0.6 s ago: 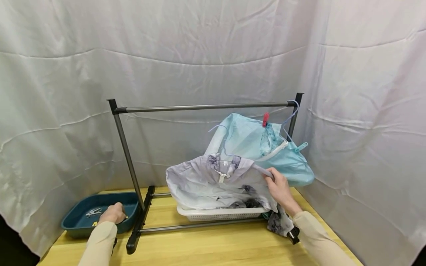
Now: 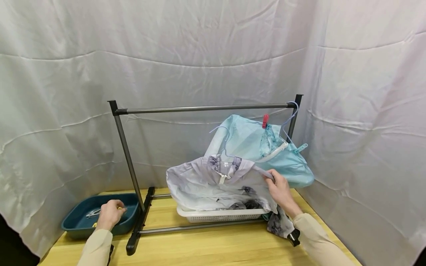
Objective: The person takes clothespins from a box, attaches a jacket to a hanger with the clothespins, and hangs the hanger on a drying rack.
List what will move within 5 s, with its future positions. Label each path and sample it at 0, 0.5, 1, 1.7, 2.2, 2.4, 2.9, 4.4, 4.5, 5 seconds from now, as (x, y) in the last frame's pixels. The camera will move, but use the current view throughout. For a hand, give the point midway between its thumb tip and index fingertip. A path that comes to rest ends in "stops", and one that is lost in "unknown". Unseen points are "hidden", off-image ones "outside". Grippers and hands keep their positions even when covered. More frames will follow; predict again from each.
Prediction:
yellow clothespin: (122, 209) (124, 206) (123, 205) (127, 186) (140, 178) (147, 176) (159, 167) (188, 164) (189, 164) (189, 167)
left hand: (126, 208) (125, 202) (126, 204) (126, 185) (139, 177) (145, 173) (160, 167) (187, 162) stops

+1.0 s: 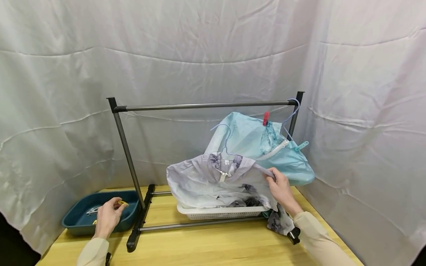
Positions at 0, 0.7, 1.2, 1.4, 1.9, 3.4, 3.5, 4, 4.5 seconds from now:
yellow clothespin: (123, 203) (127, 184) (140, 176) (147, 174) (160, 165) (189, 161) stops
left hand: (126, 202) (126, 182) (139, 174) (145, 171) (160, 165) (188, 160) stops

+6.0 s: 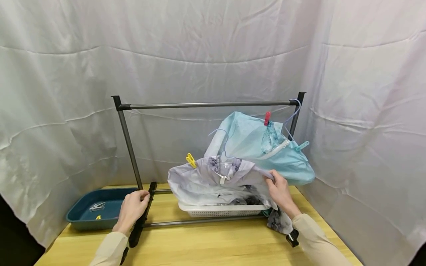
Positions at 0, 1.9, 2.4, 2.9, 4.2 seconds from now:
yellow clothespin: (99, 217) hidden hidden hidden (126, 196)

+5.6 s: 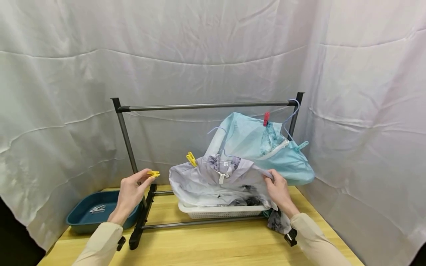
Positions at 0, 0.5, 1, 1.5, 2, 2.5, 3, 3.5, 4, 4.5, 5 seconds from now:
yellow clothespin: (192, 159) (191, 160) (191, 159) (189, 157) (187, 156) (187, 159) (187, 160) (187, 162) (188, 160) (192, 155) (196, 151)
yellow clothespin: (154, 174) (166, 166) (184, 160) (198, 158) (218, 159) (237, 159) (247, 163) (247, 166) (250, 161) (251, 161) (256, 160)
left hand: (156, 175) (165, 165) (182, 159) (197, 159) (219, 160) (240, 160) (248, 163) (249, 165) (252, 157) (227, 162) (205, 179)

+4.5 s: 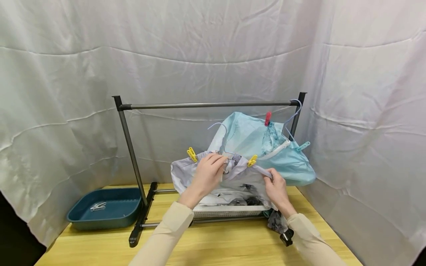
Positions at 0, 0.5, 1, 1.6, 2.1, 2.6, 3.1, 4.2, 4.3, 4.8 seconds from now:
lavender and white jacket: (226, 183) (228, 178) (236, 169) (245, 159) (249, 160) (250, 161) (250, 160) (252, 161) (252, 162) (257, 162)
light blue wire hanger: (224, 148) (229, 145) (252, 129) (282, 116) (286, 122) stops
yellow clothespin: (192, 154) (196, 150) (217, 130) (247, 113) (255, 115) (254, 117) stops
yellow clothespin: (252, 161) (257, 160) (277, 152) (300, 146) (303, 148) stops
turquoise jacket: (258, 144) (258, 144) (258, 144) (258, 144) (258, 144) (258, 144) (258, 144) (195, 180) (195, 181) (199, 178)
left hand: (228, 162) (205, 179) (202, 205) (197, 209) (195, 209) (195, 209) (193, 205) stops
right hand: (265, 175) (268, 174) (285, 170) (304, 163) (306, 167) (304, 167) (278, 167) (206, 196) (208, 197) (211, 197)

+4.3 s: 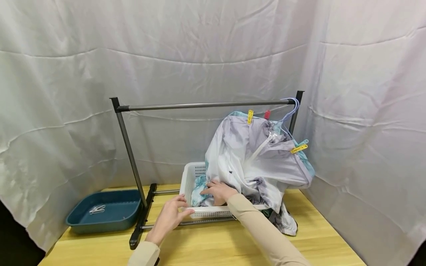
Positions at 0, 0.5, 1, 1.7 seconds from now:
lavender and white jacket: (250, 162) (255, 161) (259, 164) (263, 158)
turquoise jacket: (200, 191) (205, 187) (210, 186) (217, 175)
left hand: (193, 209) (192, 208) (193, 208) (192, 219)
right hand: (208, 199) (211, 198) (218, 196) (229, 174)

